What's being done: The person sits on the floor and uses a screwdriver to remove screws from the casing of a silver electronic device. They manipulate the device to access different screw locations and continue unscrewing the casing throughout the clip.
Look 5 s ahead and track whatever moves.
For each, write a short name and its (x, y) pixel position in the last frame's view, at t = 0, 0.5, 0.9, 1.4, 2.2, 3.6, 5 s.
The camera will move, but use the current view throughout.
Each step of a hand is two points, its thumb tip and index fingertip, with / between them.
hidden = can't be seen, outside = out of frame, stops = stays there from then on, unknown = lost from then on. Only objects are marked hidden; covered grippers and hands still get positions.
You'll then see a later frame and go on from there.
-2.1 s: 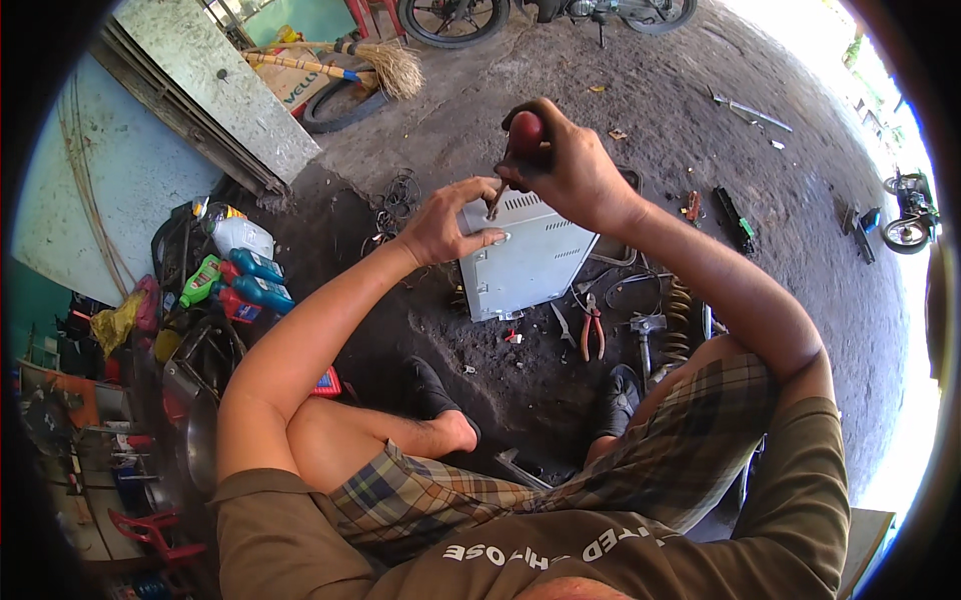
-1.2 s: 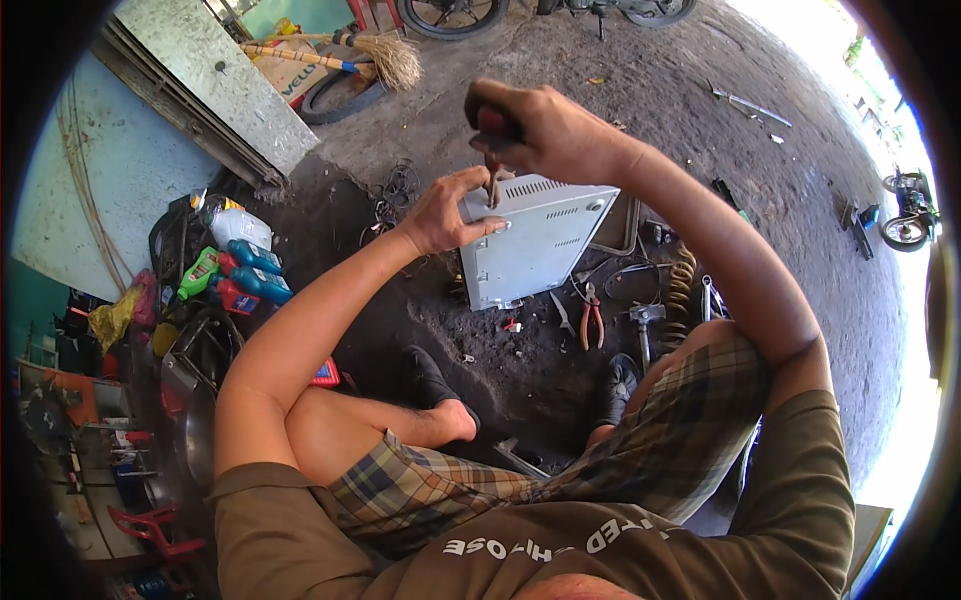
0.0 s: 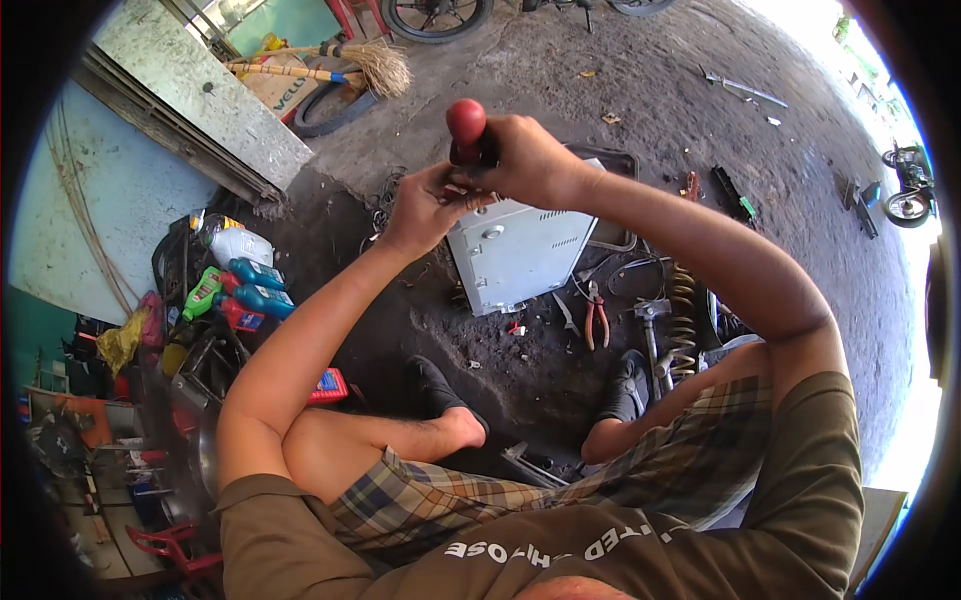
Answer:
red-handled screwdriver: (466, 147) (470, 144) (472, 143) (468, 143) (467, 145) (476, 143) (634, 116)
left hand: (483, 196)/(481, 186) (484, 202)/(480, 185) (486, 199)/(482, 183) (480, 207)/(478, 184) (476, 209)/(475, 185) (473, 213)/(472, 196) (525, 199)/(515, 169)
right hand: (461, 180)/(463, 152) (462, 176)/(467, 156) (466, 176)/(468, 158) (465, 179)/(466, 159) (467, 180)/(469, 161) (473, 175)/(474, 150) (618, 120)/(622, 135)

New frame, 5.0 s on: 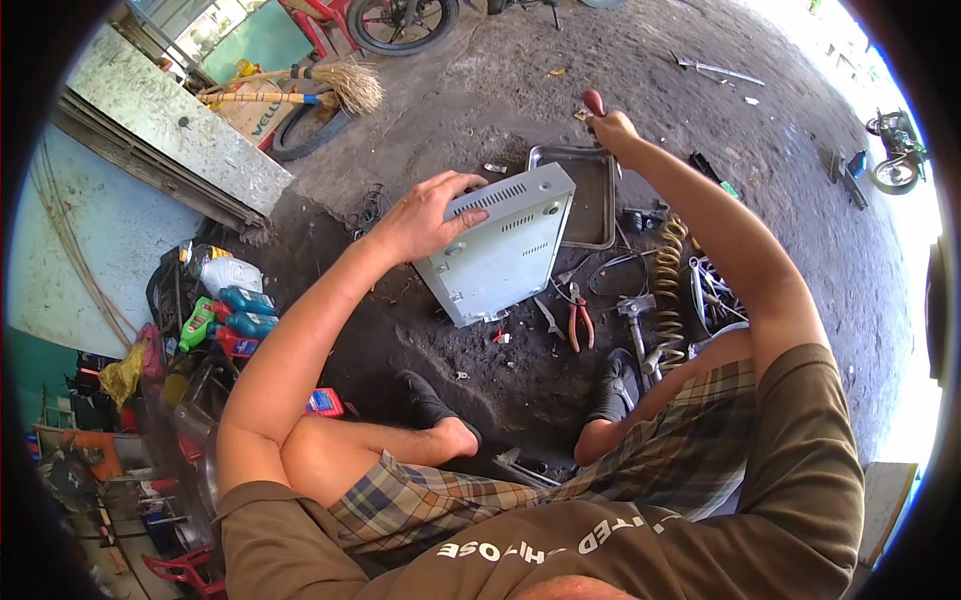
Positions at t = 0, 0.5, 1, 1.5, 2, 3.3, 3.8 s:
silver electronic device: (497, 243) (488, 244) (491, 246) (491, 251) (468, 262) (463, 262) (469, 252)
red-handled screwdriver: (599, 114) (545, 70) (512, 126) (463, 219) (512, 164) (556, 229) (538, 208)
left hand: (487, 214)/(476, 184) (436, 281)/(442, 192) (452, 286)/(437, 241) (457, 295)/(443, 261) (463, 260)/(447, 222) (385, 259)/(383, 220) (480, 237)/(466, 173)
right hand: (583, 120)/(589, 134) (521, 58)/(535, 73) (466, 126)/(488, 108) (469, 244)/(459, 211) (517, 212)/(500, 172) (555, 256)/(546, 230) (522, 250)/(522, 217)

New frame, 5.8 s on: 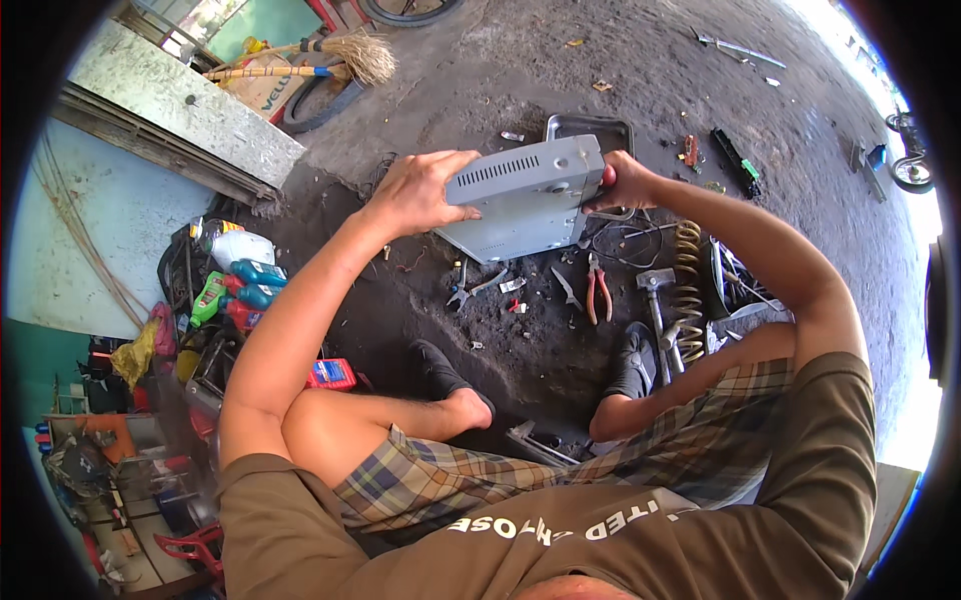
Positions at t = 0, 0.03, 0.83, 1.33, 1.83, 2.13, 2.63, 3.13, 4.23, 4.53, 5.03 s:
red-handled screwdriver: (607, 177) (607, 176) (612, 185) (634, 56) (555, 76) (557, 79) (552, 81) (551, 94) (535, 90) stops
left hand: (473, 216)/(474, 157) (473, 217)/(475, 156) (552, 199)/(558, 130) (554, 145)/(557, 120) (563, 147)/(572, 135) (561, 148)/(564, 137) (559, 145)/(560, 138) (556, 156)/(555, 149) stops
right hand: (587, 214)/(584, 187) (588, 215)/(585, 189) (599, 226)/(599, 196) (587, 27)/(597, 42) (529, 70)/(547, 53) (533, 78)/(547, 49) (524, 75)/(539, 45) (526, 77)/(526, 70) (522, 99)/(526, 68) (533, 110)/(532, 75) (525, 102)/(529, 73)

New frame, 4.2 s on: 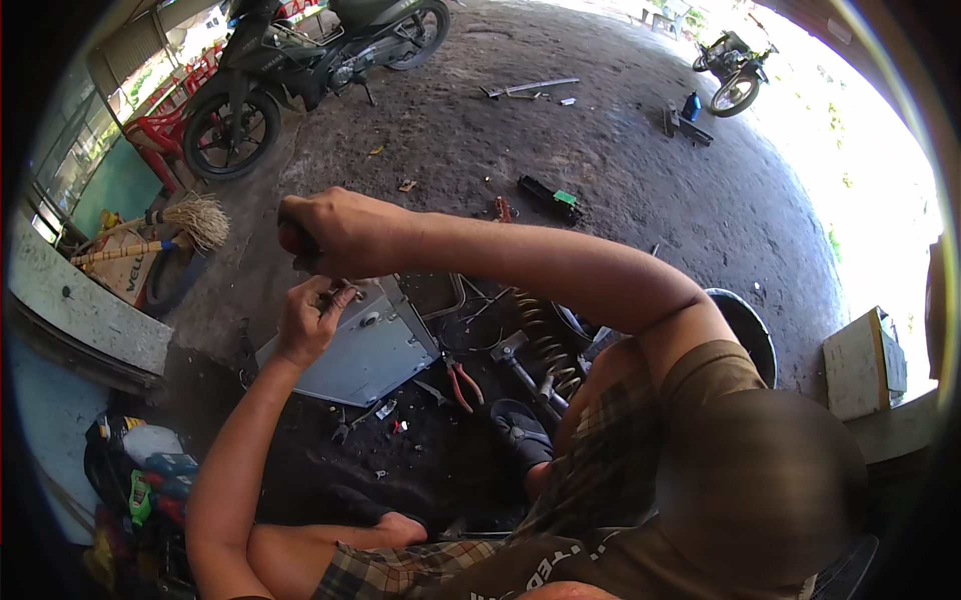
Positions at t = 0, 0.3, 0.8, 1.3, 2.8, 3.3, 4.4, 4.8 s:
red-handled screwdriver: (312, 255) (310, 252) (310, 257) (314, 248) (328, 243) (331, 265) (332, 240) (330, 244)
right hand: (304, 268)/(300, 237) (319, 270)/(310, 237) (307, 271)/(302, 241) (313, 260)/(307, 236) (330, 274)/(328, 247) (347, 284)/(340, 264) (316, 249)/(305, 212) (320, 251)/(320, 228)

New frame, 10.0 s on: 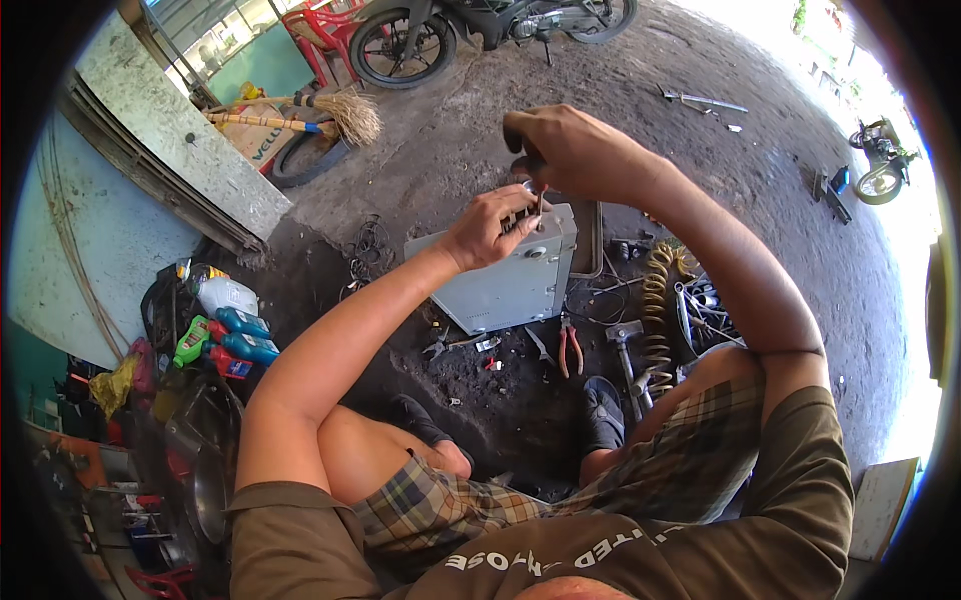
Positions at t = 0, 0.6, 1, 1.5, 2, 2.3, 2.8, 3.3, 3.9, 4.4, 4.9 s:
red-handled screwdriver: (536, 171) (538, 168) (537, 173) (607, 191) (575, 209) (572, 207) (575, 209) (572, 208) (568, 208) (569, 158) (546, 151)
left hand: (533, 225)/(540, 213) (536, 233)/(533, 220) (534, 234)/(535, 218) (535, 236)/(538, 223) (525, 215)/(525, 207) (522, 213)/(524, 205) (532, 213)/(529, 201) (526, 209)/(533, 202) (527, 215)/(526, 198) (526, 212)/(520, 196) (521, 213)/(516, 203)
right hand: (530, 171)/(523, 147) (538, 172)/(539, 145) (538, 176)/(540, 156) (571, 175)/(556, 160) (564, 240)/(556, 205) (562, 239)/(557, 204) (565, 243)/(562, 207) (565, 241)/(555, 204) (563, 241)/(553, 200) (541, 136)/(535, 111) (524, 117)/(523, 100)

